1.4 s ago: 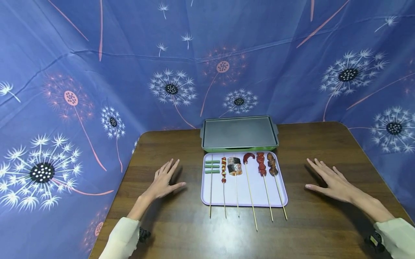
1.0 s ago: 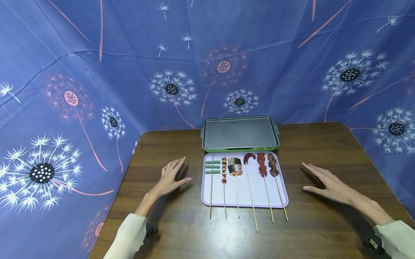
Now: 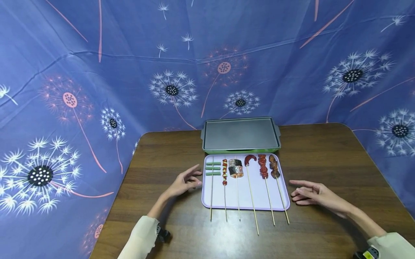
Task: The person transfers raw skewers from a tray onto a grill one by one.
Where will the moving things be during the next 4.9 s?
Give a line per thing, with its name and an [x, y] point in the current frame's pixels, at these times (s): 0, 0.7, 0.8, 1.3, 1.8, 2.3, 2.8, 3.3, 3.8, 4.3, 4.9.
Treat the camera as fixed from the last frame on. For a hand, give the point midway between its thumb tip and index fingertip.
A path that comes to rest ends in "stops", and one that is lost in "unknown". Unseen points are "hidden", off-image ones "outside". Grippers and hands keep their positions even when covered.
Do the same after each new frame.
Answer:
brown meat skewer: [276, 173] [276, 173] [276, 173] [275, 174] [275, 174] [277, 172] [287, 169] [297, 158] [295, 144] [287, 131] [271, 134]
right hand: [300, 189] [295, 200] [293, 202] [290, 209] [290, 213] [294, 211] [303, 210] [311, 195] [309, 177] [301, 163] [287, 164]

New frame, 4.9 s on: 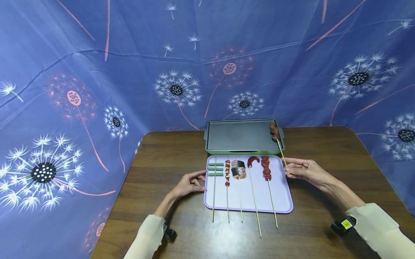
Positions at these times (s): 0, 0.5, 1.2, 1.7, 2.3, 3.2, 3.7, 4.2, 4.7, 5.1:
right hand: [291, 167] [288, 165] [291, 169] [295, 190] [290, 215] [279, 218] [281, 215] [284, 215] [288, 219] [287, 214]

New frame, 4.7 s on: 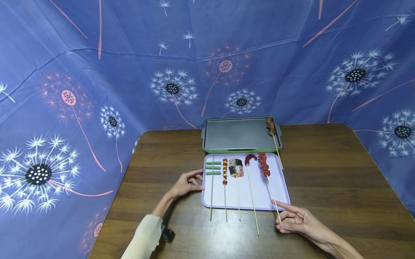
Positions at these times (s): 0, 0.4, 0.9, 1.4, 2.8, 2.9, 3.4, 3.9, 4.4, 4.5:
red meat skewer: [266, 171] [264, 166] [264, 152] [262, 136] [261, 133] stops
right hand: [284, 216] [283, 212] [280, 190] [275, 168] [273, 162] [275, 163] [278, 173] [271, 204] [263, 216] [262, 217]

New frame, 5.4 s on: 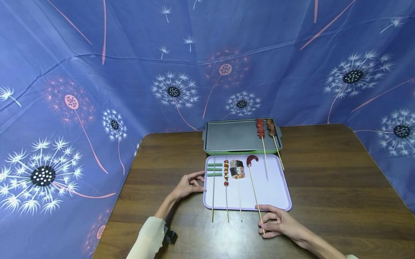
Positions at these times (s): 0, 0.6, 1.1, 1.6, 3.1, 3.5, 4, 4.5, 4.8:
curved dark red tentacle skewer: [253, 184] [252, 185] [250, 176] [249, 164] [247, 141] stops
right hand: [265, 219] [269, 222] [267, 218] [261, 199] [255, 166] [254, 166] [255, 168] [268, 181] [286, 192]

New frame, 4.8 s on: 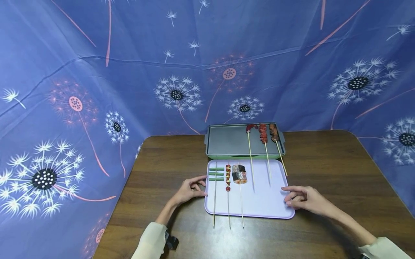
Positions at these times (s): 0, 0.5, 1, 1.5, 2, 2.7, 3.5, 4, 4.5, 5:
green vegetable skewer: [216, 180] [216, 180] [216, 180] [216, 180] [216, 179] [218, 179] [215, 177] [213, 169] [212, 155] [214, 149]
left hand: [210, 187] [210, 187] [209, 191] [215, 212] [221, 217] [221, 217] [215, 220] [213, 212] [213, 192] [215, 180]
right hand: [289, 198] [295, 195] stops

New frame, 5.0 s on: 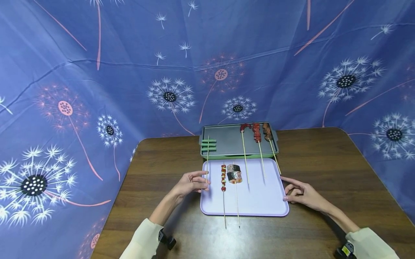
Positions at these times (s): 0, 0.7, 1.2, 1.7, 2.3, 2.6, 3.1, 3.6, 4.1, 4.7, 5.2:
green vegetable skewer: [208, 150] [210, 142] stops
orange and red small-chunk skewer: [224, 183] [224, 183] [224, 183] [224, 183] [224, 183] [224, 183] [224, 184] [223, 183] [223, 182] [225, 180] [222, 169]
left hand: [209, 181] [214, 171] [213, 169] [212, 185] [223, 211] [228, 215] [229, 216] [228, 217] [226, 217] [227, 218] [225, 205]

